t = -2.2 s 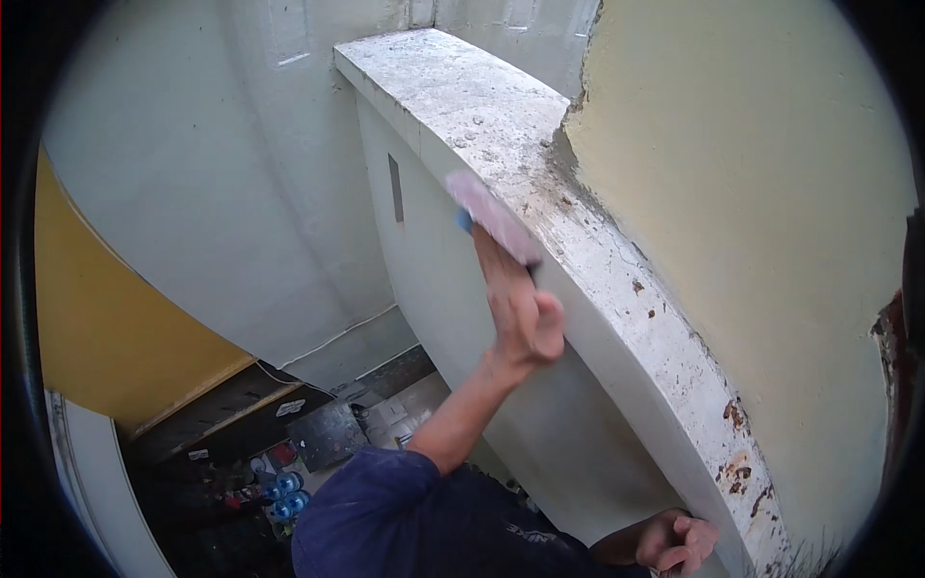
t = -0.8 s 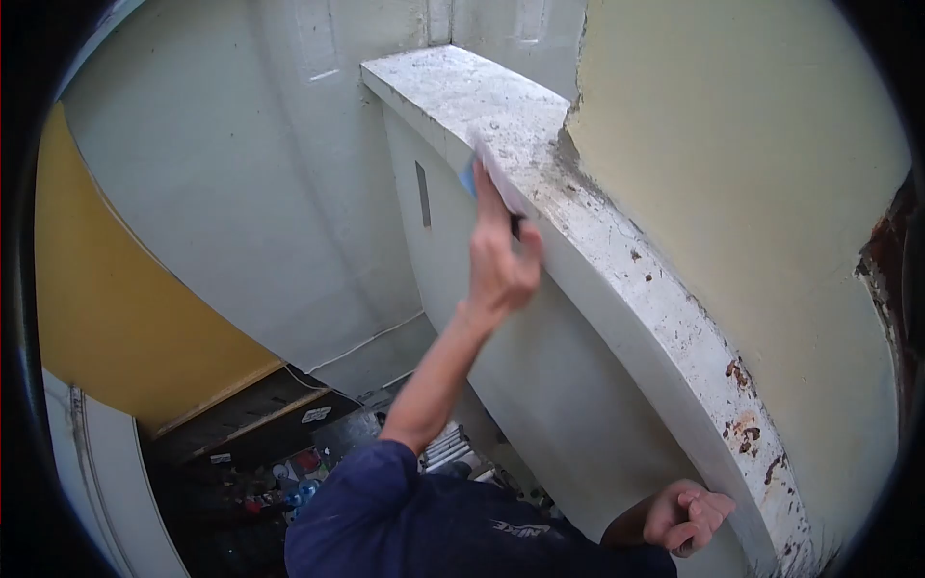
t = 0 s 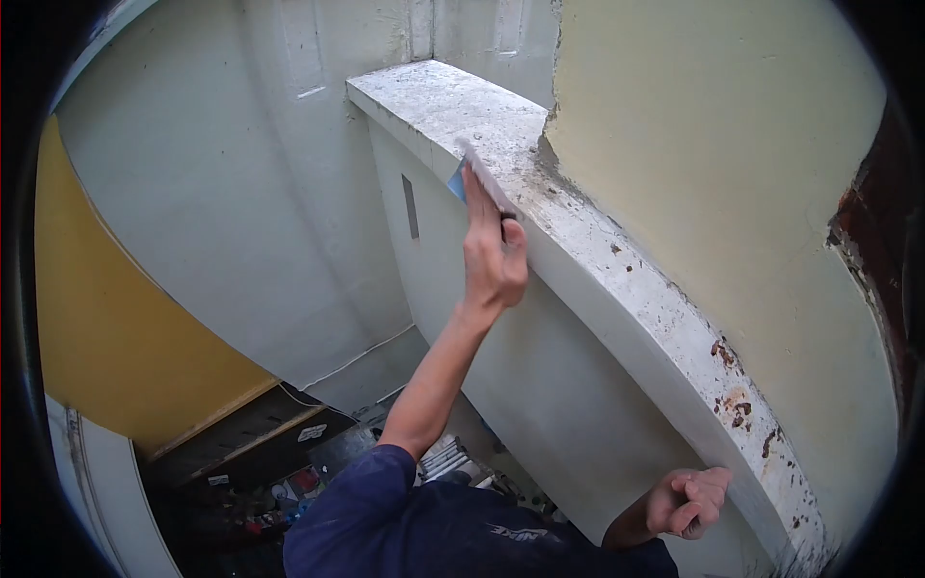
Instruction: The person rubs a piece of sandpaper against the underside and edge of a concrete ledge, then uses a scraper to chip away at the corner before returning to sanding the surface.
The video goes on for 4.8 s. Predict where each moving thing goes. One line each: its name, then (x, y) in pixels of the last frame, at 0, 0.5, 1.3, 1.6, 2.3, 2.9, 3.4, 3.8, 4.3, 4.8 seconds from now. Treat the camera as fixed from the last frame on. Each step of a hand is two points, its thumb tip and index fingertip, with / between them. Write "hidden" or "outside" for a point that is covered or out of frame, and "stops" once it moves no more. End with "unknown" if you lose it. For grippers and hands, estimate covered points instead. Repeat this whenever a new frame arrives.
folded blue and pink sandpaper: (481, 182) (481, 194) (499, 200) (520, 221) (538, 275) (491, 211) (475, 183) (491, 217) (492, 212) (482, 201)
left hand: (523, 239)/(489, 194) (528, 245)/(483, 199) (540, 263)/(507, 198) (560, 281)/(525, 211) (565, 310)/(535, 245) (523, 249)/(490, 202) (514, 236)/(486, 189) (517, 242)/(488, 191) (521, 242)/(490, 187) (512, 231)/(479, 182)
right hand: (691, 506)/(688, 489) (685, 499)/(685, 485) (686, 498)/(683, 484) (684, 494)/(684, 481) (680, 484)/(680, 470) (680, 490)/(679, 476) (682, 499)/(678, 484) (671, 503)/(663, 484) (663, 497)/(656, 477) (649, 485)/(643, 471)

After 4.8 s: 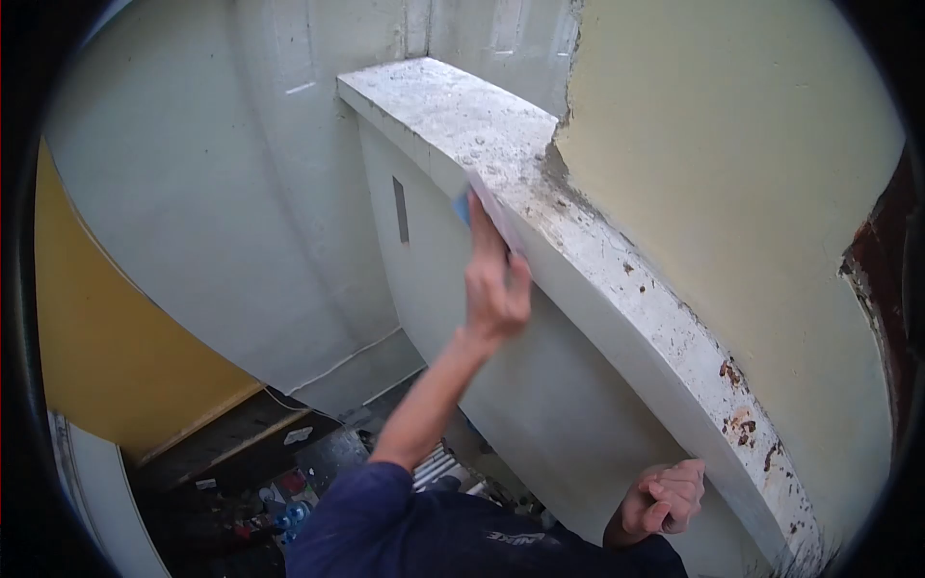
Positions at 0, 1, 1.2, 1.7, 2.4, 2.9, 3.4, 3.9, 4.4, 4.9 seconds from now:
folded blue and pink sandpaper: (488, 214) (476, 185) (459, 199) (483, 196) (483, 175) (491, 215) (484, 214) (481, 185) (481, 192) (491, 241)
left hand: (522, 248)/(485, 192) (527, 252)/(484, 180) (508, 256)/(464, 196) (534, 240)/(476, 186) (541, 204)/(476, 158) (521, 261)/(486, 187) (519, 278)/(487, 193) (521, 262)/(494, 181) (523, 267)/(487, 185) (528, 293)/(492, 221)
right hand: (660, 505)/(653, 491) (612, 466)/(608, 460) (609, 462)/(605, 458) (609, 449)/(602, 447) (600, 476)/(596, 476) (612, 469)/(603, 474) (582, 450)/(575, 457) (576, 448)/(570, 455) (569, 456)/(567, 460) (560, 459)/(559, 464)

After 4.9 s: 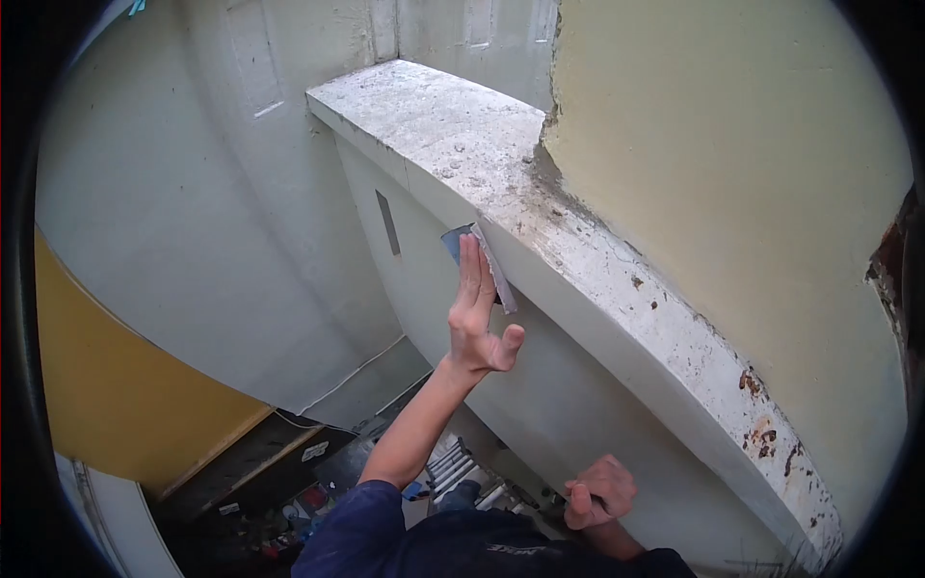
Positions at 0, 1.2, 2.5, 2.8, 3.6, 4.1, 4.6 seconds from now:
folded blue and pink sandpaper: (481, 263) (515, 383) stops
left hand: (527, 318)/(481, 239) (487, 222)/(470, 192) (471, 214)/(463, 192) (472, 209)/(466, 195) (466, 207)/(462, 193) (467, 207)/(464, 193) (481, 271)/(476, 247)
right hand: (575, 483)/(574, 487) (521, 387)/(521, 356) (521, 386)/(517, 354) (520, 387)/(518, 355) stops

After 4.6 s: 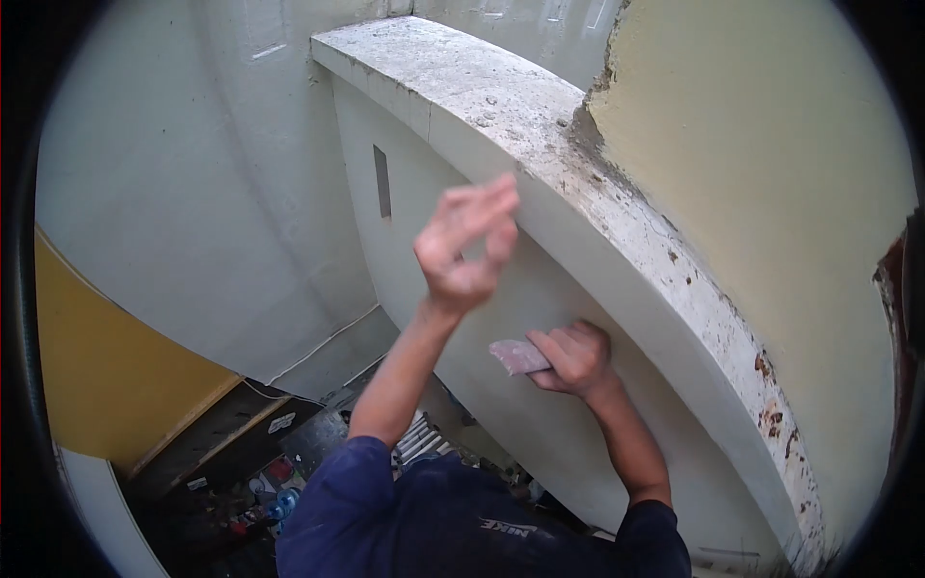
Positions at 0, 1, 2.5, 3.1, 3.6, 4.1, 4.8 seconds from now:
folded blue and pink sandpaper: (520, 355) (527, 294) (496, 169) (505, 158) (507, 169) (511, 160) (515, 145)
left hand: (519, 229)/(516, 202) (535, 271)/(526, 247) (538, 207)/(496, 139) (532, 197)/(494, 136) stops
right hand: (534, 362)/(533, 334) (531, 338)/(557, 245) (519, 158)/(515, 149) (526, 147)/(523, 138) (520, 154)/(519, 146) (508, 160)/(522, 141) (507, 154)/(523, 134)

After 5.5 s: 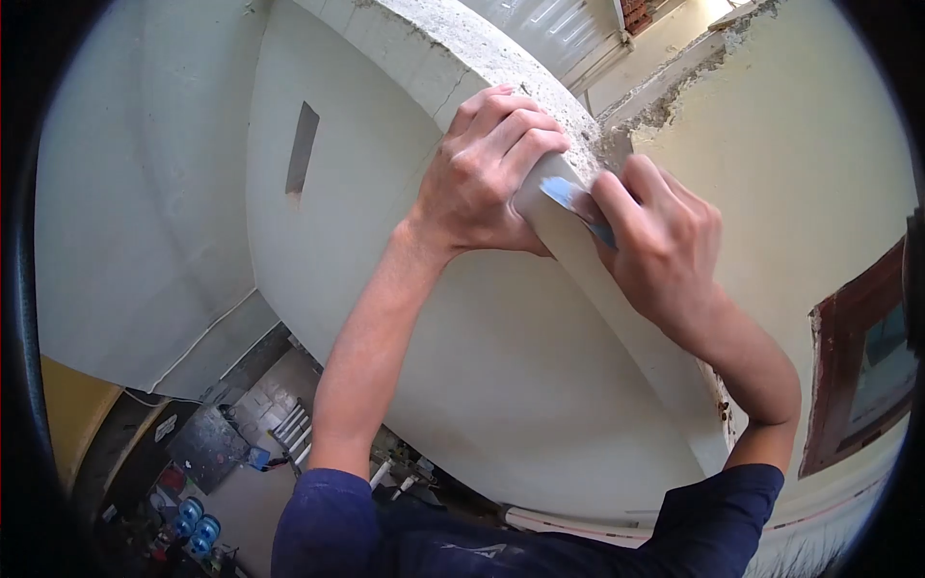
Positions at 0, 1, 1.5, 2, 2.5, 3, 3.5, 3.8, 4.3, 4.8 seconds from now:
folded blue and pink sandpaper: (578, 207) (590, 236) (612, 268) (587, 213) (644, 223) (623, 205) (601, 213) (596, 206) (605, 217) (596, 221)
right hand: (594, 209)/(611, 206) (605, 234)/(621, 238) (628, 272)/(642, 275) (619, 227)/(627, 226) (608, 217)/(649, 222) (602, 205)/(640, 210) (596, 215)/(621, 211) (604, 211)/(618, 210) (596, 217)/(615, 207) (596, 210)/(612, 204)

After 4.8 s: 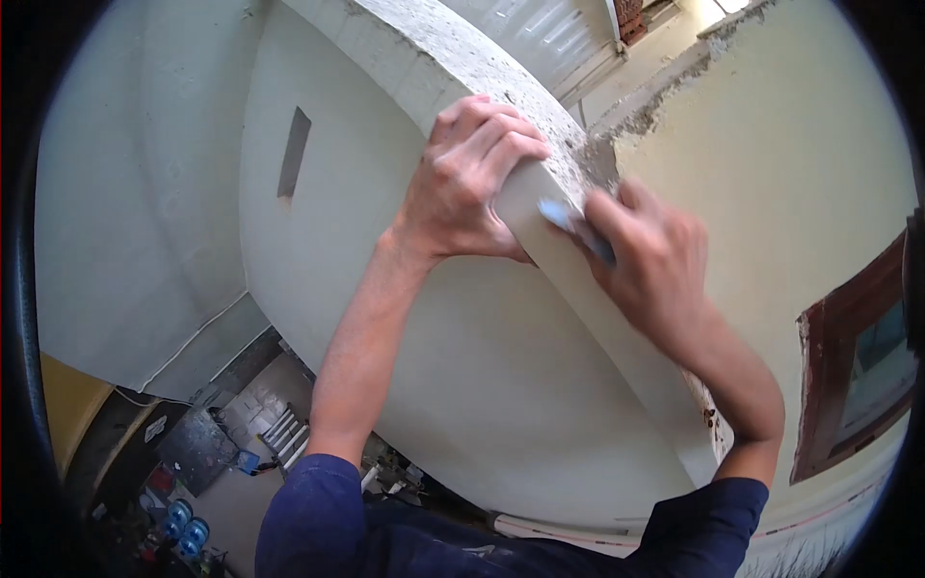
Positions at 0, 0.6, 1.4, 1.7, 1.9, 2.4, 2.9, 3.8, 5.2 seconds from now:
folded blue and pink sandpaper: (575, 227) (625, 205) (691, 464) stops
right hand: (575, 216)/(591, 210) (610, 203)/(632, 199) (683, 454)/(699, 449) (688, 455)/(701, 452) (687, 457)/(702, 451) (694, 460)/(704, 452) (695, 466)/(705, 452) (699, 459)/(709, 454) (695, 457)/(708, 453)

